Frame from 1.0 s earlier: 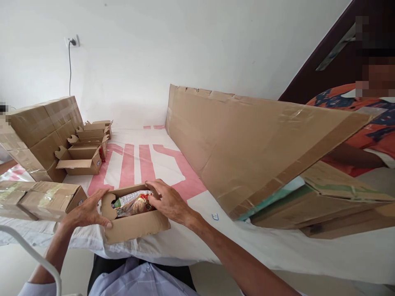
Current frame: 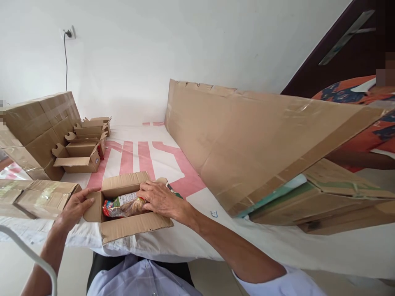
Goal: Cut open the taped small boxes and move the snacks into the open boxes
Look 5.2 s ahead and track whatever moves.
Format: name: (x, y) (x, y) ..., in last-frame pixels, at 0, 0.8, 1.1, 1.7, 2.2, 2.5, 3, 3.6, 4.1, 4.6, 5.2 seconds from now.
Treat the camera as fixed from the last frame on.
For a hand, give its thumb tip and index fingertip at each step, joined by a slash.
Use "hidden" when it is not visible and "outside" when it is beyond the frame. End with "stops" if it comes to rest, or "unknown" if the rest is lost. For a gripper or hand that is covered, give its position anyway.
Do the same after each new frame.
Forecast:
red and clear snack bag: (127, 206) (122, 204) (125, 205) (129, 198) (120, 173) (115, 172) (115, 179) (121, 159) (113, 161) (117, 162) (116, 163)
left hand: (98, 197)/(100, 190) (111, 223)/(103, 185) (113, 229)/(111, 183) (115, 222)/(107, 180) (104, 189)/(103, 172) (92, 166)/(98, 165) (98, 156)/(102, 159) (112, 165)/(113, 158) (113, 175)/(111, 166) (112, 177)/(112, 171) (111, 177)/(111, 171)
right hand: (144, 204)/(139, 202) (141, 196)/(134, 193) (141, 196)/(134, 189) (143, 177)/(139, 177) (146, 157)/(145, 163) (143, 162)/(141, 166) (134, 164)/(129, 169) (136, 154)/(132, 157) (129, 170)/(128, 167) (133, 175)/(131, 171) (132, 176)/(128, 170)

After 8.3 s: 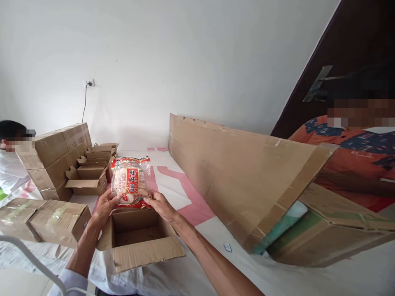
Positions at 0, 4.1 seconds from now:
red and clear snack bag: (131, 182) (130, 190)
right hand: (142, 198)/(137, 192) (139, 188)/(135, 186)

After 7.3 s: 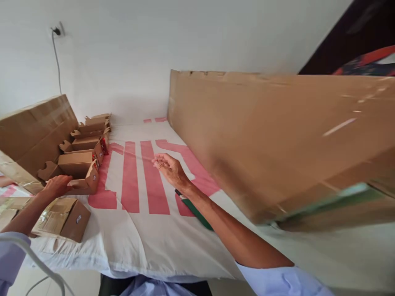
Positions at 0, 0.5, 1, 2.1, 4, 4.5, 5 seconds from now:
green utility knife: (194, 210) (194, 210) (190, 204) (183, 213) hidden hidden (141, 270)
small open cardboard box: (73, 174) (77, 169) (81, 163) (65, 183) stops
right hand: (155, 163)/(154, 158) (185, 188)/(183, 182) (188, 204)/(186, 199) (178, 198)/(174, 203) unknown

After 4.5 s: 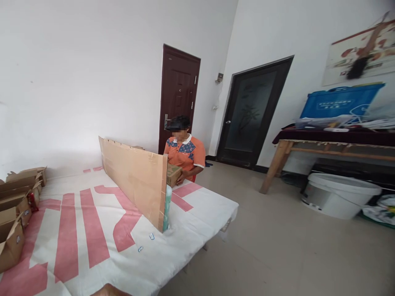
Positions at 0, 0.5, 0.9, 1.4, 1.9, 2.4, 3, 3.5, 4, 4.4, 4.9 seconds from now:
green utility knife: hidden outside outside outside outside outside outside outside outside outside (112, 251)

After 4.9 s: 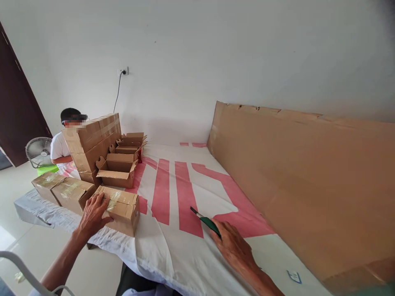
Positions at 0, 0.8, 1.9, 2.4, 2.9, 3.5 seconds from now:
small open cardboard box: (117, 170) (118, 167) (126, 154) stops
small taped cardboard box: (117, 209) (150, 224) stops
left hand: (109, 216)/(111, 198) (121, 173)/(116, 178) (129, 160)/(127, 162) (130, 162)/(127, 161) (134, 166)/(132, 167) (132, 201)/(132, 196)
right hand: (212, 229)/(207, 223) (208, 222)/(206, 218) (209, 224)/(208, 218) unknown

